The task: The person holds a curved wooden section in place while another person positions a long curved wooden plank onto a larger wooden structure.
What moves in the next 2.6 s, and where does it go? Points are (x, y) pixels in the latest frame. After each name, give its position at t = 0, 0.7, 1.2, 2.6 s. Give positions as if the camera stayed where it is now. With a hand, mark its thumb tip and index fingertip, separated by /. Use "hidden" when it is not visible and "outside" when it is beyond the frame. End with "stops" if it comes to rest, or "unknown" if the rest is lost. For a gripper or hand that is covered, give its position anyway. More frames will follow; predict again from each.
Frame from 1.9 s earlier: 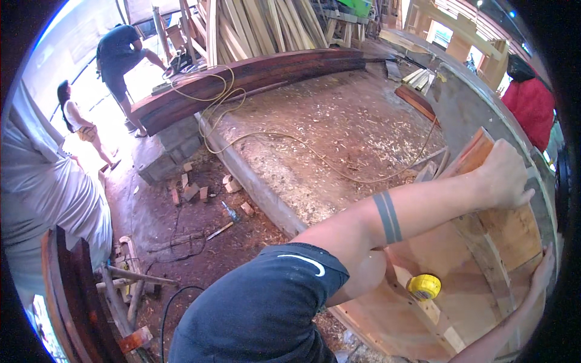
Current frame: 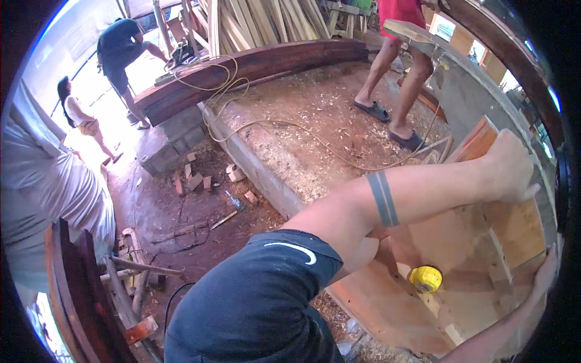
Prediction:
curved wooden panel with ribs: (454, 250) (459, 240) (457, 238) (476, 254)
left hand: (529, 190)/(513, 170) (530, 180)/(514, 165) (526, 178)/(509, 163) (531, 177)/(508, 158)

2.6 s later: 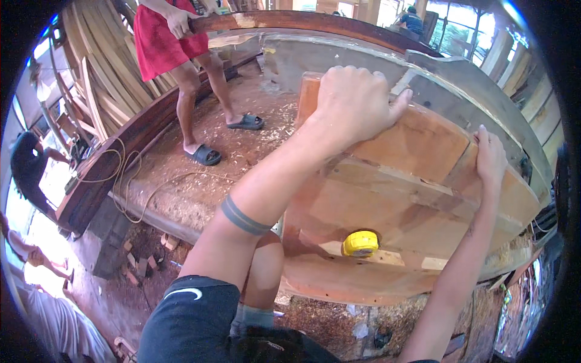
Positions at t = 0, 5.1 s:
curved wooden panel with ribs: (395, 201) (372, 197)
left hand: (406, 95)/(369, 94) (411, 90)/(385, 87)
right hand: (481, 123)/(478, 133) (488, 123)/(483, 120)

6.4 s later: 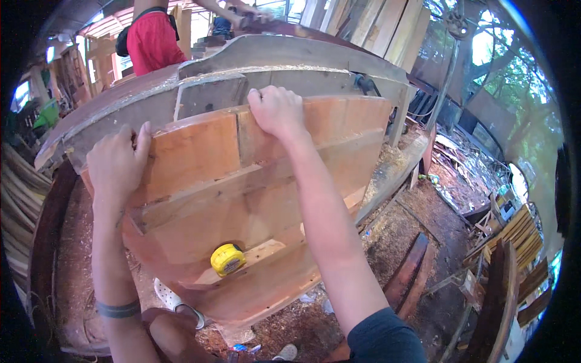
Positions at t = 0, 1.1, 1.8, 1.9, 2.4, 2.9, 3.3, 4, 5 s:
curved wooden panel with ribs: (252, 200) (229, 209) (223, 209) (221, 209) (223, 205) (222, 207) (226, 209) stops
left hand: (147, 123)/(128, 143) (153, 123)/(135, 144) (161, 118)/(143, 140) (160, 118)/(143, 140) (161, 122)/(147, 140) (159, 123)/(143, 141) (157, 123)/(137, 141) (154, 124)/(135, 145) (155, 123)/(135, 146)
right hand: (255, 89)/(263, 103) (259, 87)/(267, 101) (267, 84)/(273, 93) (270, 81)/(276, 91) (272, 84)/(277, 93) (265, 86)/(271, 97) stops

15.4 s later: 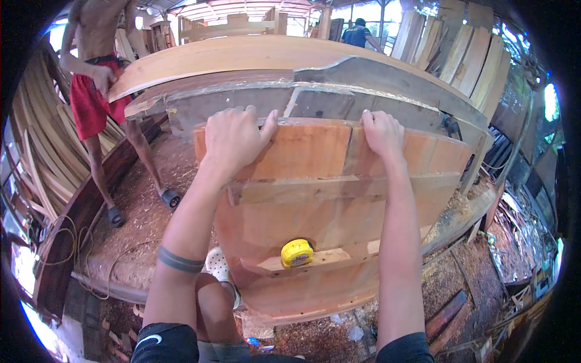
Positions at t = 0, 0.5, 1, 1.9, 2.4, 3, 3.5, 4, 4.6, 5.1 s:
curved wooden panel with ribs: (322, 207) (321, 207) (319, 207) (321, 208) (336, 210) (339, 211) (360, 211) (382, 223) (349, 206) (318, 209)
left hand: (272, 112)/(248, 123) (272, 114)/(248, 126) (273, 112)/(248, 124) (271, 111)/(247, 123) (268, 110)/(244, 121) (266, 110)/(241, 121) (249, 109)/(234, 109) unknown
right hand: (367, 109)/(369, 121) (368, 109)/(371, 122) (366, 107)/(370, 120) (366, 107)/(369, 121) (363, 109)/(366, 122) (361, 107)/(364, 121) (347, 115)/(345, 117) (351, 111)/(352, 114) (354, 115)/(355, 122) (366, 108)/(372, 122)

